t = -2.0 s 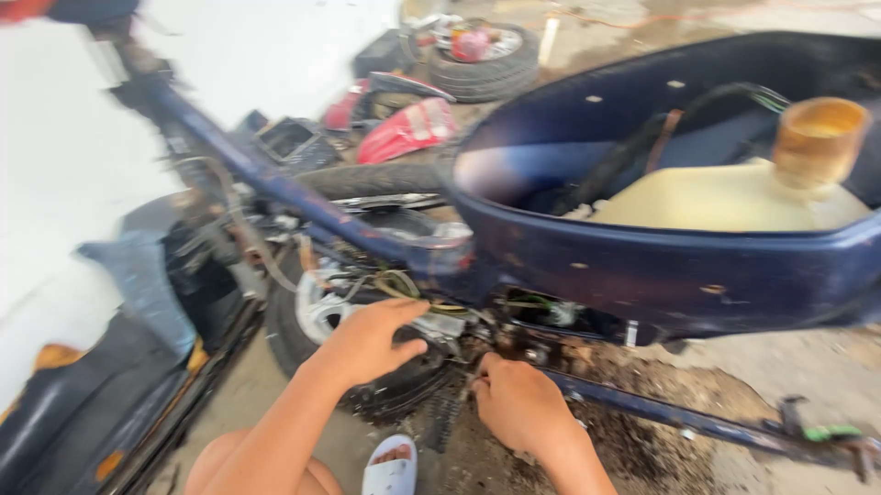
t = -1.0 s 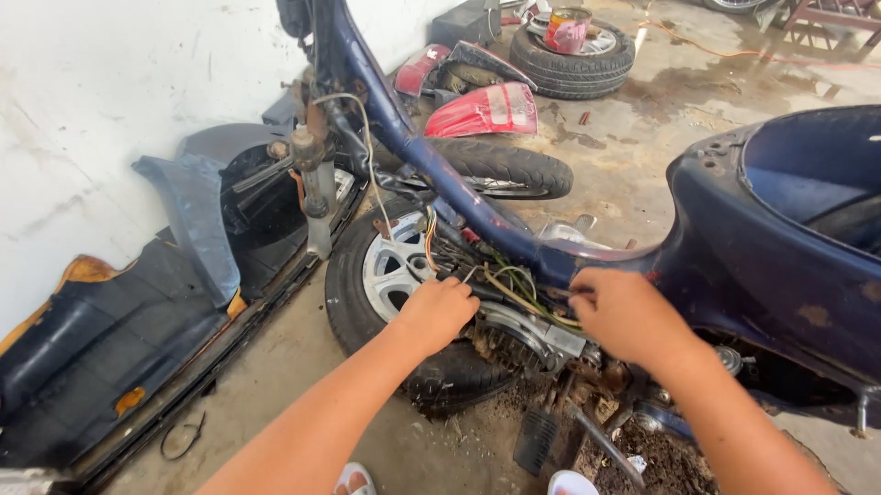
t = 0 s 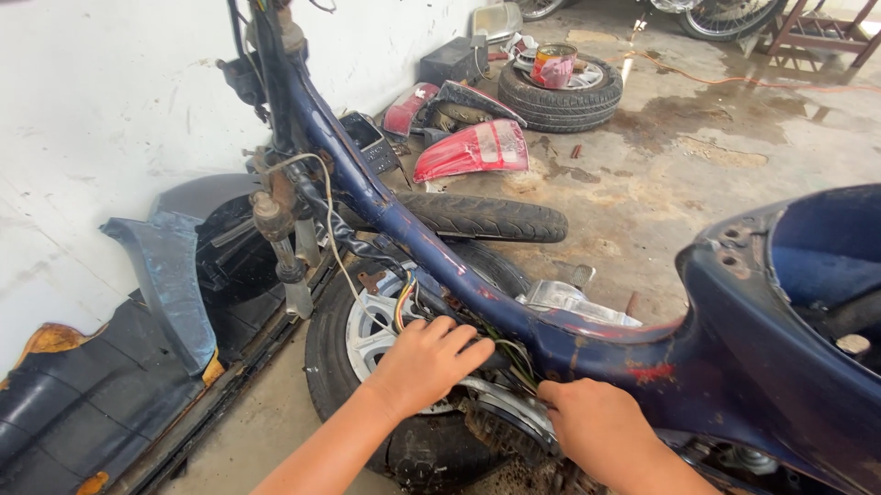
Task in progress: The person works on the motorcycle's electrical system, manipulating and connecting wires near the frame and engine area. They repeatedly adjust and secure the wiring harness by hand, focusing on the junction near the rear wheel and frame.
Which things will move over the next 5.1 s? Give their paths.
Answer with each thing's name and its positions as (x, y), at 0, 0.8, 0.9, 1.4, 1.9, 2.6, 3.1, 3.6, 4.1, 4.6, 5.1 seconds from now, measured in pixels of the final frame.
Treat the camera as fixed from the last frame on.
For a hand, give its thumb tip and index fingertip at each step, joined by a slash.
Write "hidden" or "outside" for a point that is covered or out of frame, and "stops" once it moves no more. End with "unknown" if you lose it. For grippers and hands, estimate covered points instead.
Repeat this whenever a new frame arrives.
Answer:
wiring harness with black sleeve: (468, 340) (484, 347) (491, 356) (488, 359) (485, 361) (482, 363) (485, 362) (486, 363) (482, 364) (481, 366) (476, 374)
left hand: (461, 346)/(482, 345) (470, 353)/(477, 362) (469, 361)/(469, 374) (468, 366)/(470, 376) (466, 373)/(467, 379) (460, 374)/(469, 380) (466, 369)/(475, 378) (469, 363)/(472, 376) (471, 361)/(467, 378) (471, 364)/(467, 380) (458, 374)/(471, 389)
right hand: (553, 413)/(555, 416) (559, 426)/(558, 418) (556, 427)/(561, 429) (549, 414)/(546, 413) (542, 442)/(549, 416) (561, 435)/(545, 415) (551, 427)/(541, 418) (549, 407)/(535, 405) (565, 416)/(547, 411) (553, 424)/(532, 414) (572, 450)/(538, 438)

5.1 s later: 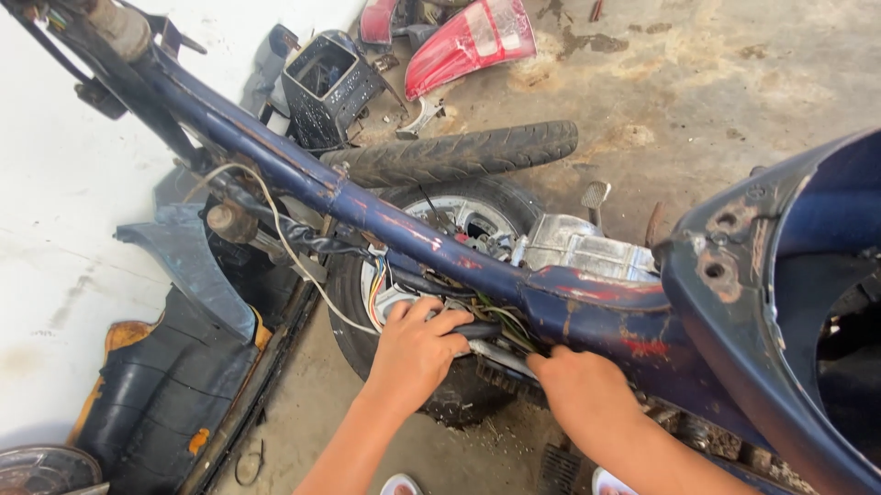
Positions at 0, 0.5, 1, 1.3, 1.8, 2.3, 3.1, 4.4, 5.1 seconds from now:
left hand: (449, 341)/(463, 355) (444, 340)/(459, 354) (451, 341)/(461, 355) (450, 341)/(463, 354) (459, 343)/(467, 351) (479, 341)/(471, 350) stops
right hand: (577, 389)/(544, 379) (597, 409)/(560, 385) (556, 378)/(546, 376) (566, 375)/(544, 373) (542, 382)/(536, 380) (518, 398)/(533, 372) (530, 395)/(551, 386) (516, 398)/(542, 377) (510, 398)/(538, 375)

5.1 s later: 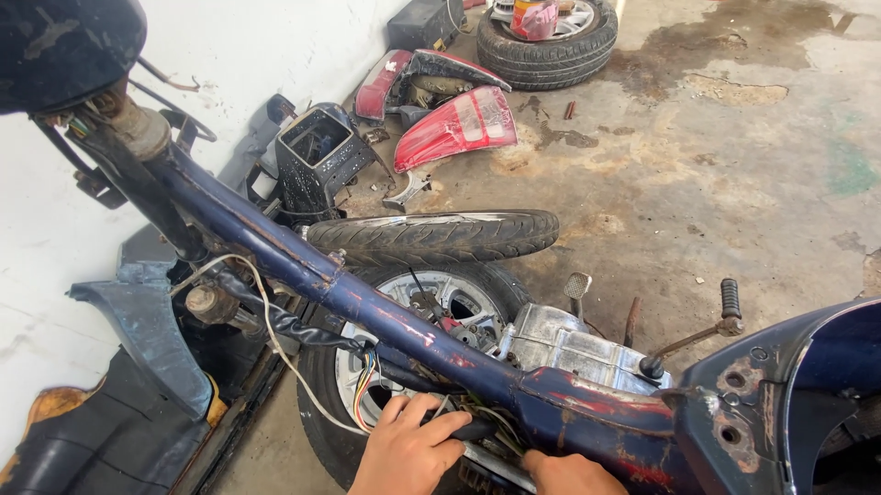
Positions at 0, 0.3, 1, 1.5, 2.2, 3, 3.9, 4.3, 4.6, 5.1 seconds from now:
wiring harness with black sleeve: (475, 428) (476, 424) (476, 427) (476, 424) (474, 421) (474, 421) (473, 421) (472, 423) (449, 422) (446, 405)
left hand: (464, 442)/(456, 455) (464, 441)/(459, 446) (457, 444)/(459, 451) (458, 443)/(463, 446) (444, 432)/(460, 440) (443, 436)/(460, 442) (450, 428)/(449, 441) (443, 421)/(438, 445) (452, 470)/(458, 444) (466, 434)/(452, 459)
right hand: outside/(526, 481) outside/(527, 477) outside (549, 487)/(540, 475) (547, 485)/(543, 490) (539, 478)/(533, 478) outside/(507, 470) (491, 489)/(494, 446) outside/(496, 446) (493, 449)/(488, 434)

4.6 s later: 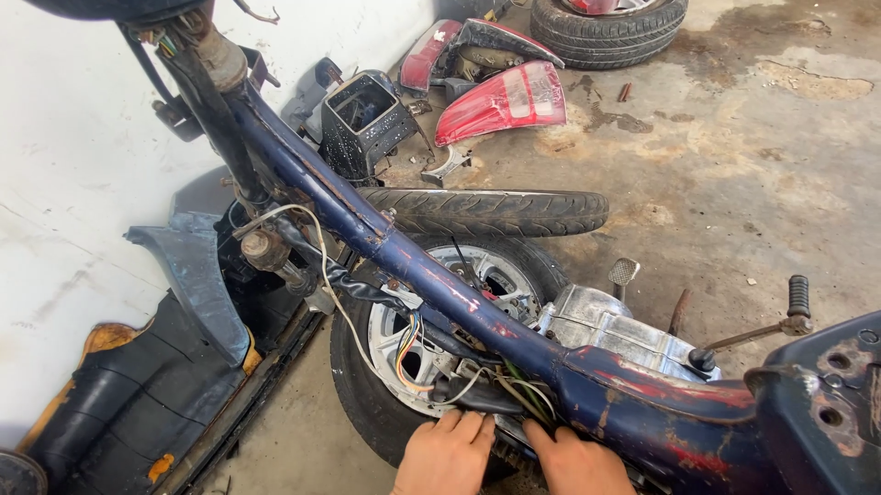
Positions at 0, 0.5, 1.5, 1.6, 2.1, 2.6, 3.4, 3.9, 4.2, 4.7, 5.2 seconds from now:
wiring harness with black sleeve: (482, 396) (481, 378) (471, 373) (470, 373) (503, 354) (498, 368) (512, 361) (505, 370) (485, 389) (488, 367) (489, 375)
left hand: (483, 442)/(491, 418) (499, 409)/(483, 432) (469, 406)/(471, 387) (468, 404)/(466, 390) (525, 382)/(492, 373) (533, 377)/(500, 409) (544, 391)/(504, 362) (535, 389)/(502, 392) (513, 417)/(502, 398) (525, 395)/(486, 398) (524, 399)/(494, 409)
right hand: (521, 483)/(527, 424) (527, 426)/(522, 411) (535, 427)/(539, 415) (535, 431)/(549, 425) (569, 460)/(557, 448) (581, 451)/(552, 420) (538, 438)/(539, 426) (548, 435)/(540, 412) (545, 447)/(560, 438) (540, 430)/(564, 443) (543, 438)/(555, 451)

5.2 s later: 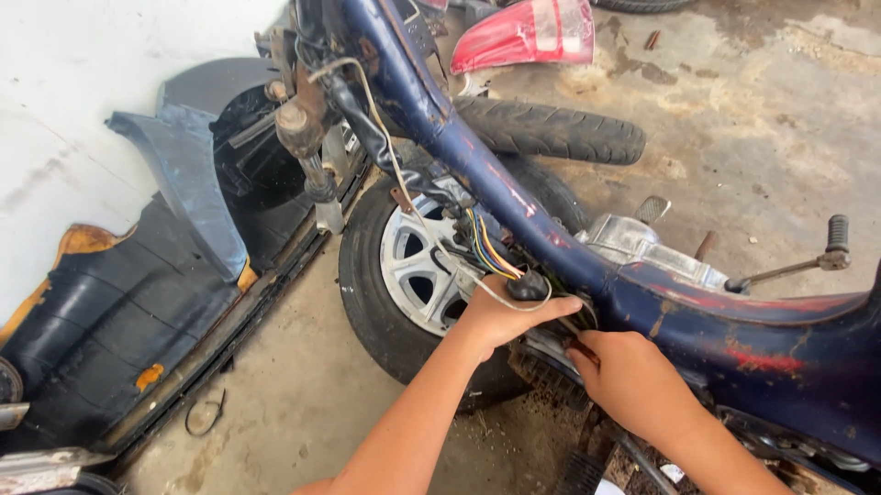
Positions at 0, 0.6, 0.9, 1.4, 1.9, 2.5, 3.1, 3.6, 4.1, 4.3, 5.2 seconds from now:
wiring harness with black sleeve: (527, 286) (532, 269) (533, 262) (535, 270) (537, 266) (539, 258) (544, 259) (548, 247) (556, 242) (559, 246) (544, 260)
left hand: (578, 302)/(540, 314) (578, 292)/(539, 292) (577, 293)/(535, 283) (580, 295)/(533, 301) (586, 275)/(560, 284) (580, 278)/(543, 270) (596, 277)/(555, 274) (597, 271)/(565, 274) (596, 278)/(552, 275) (597, 289)/(560, 272) (584, 280)/(553, 266)
right hand: (570, 351)/(579, 365) (564, 350)/(582, 354) (557, 352)/(566, 343) (565, 358)/(580, 356) (579, 351)/(590, 354) (569, 349)/(575, 330) (569, 352)/(574, 333) (573, 351)/(578, 335) (587, 347)/(565, 327) (585, 341)/(566, 324) (581, 345)/(574, 330)

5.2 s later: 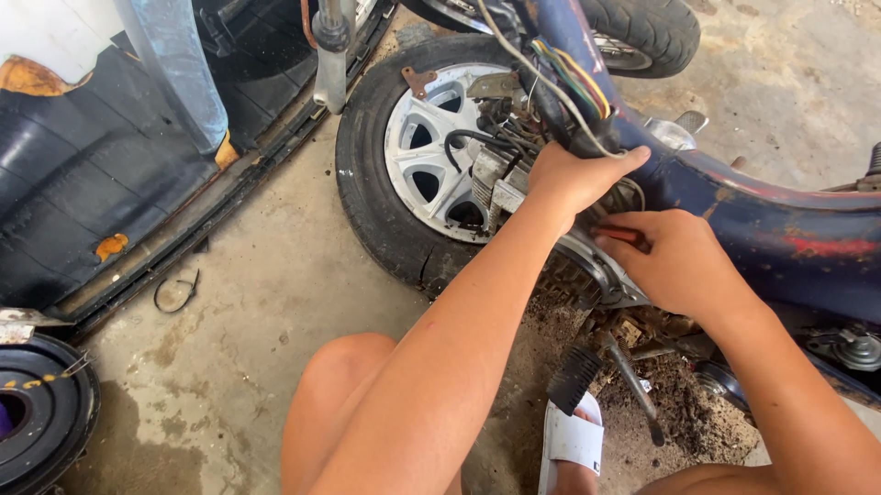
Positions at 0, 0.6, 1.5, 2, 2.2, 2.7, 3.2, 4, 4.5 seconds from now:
left hand: (647, 150)/(596, 151) (653, 140)/(573, 150) (652, 142)/(568, 153) (657, 145)/(570, 152) (656, 146)/(568, 153) (653, 149)/(571, 154) (645, 160)/(577, 164) (650, 150)/(570, 157) (651, 163)/(582, 158)
right hand: (609, 240)/(601, 226) (606, 239)/(592, 216) (605, 239)/(599, 216) (598, 237)/(589, 215) (602, 245)/(593, 221) (592, 240)/(584, 218) (602, 231)/(592, 217) (603, 235)/(596, 210) (607, 228)/(602, 214)

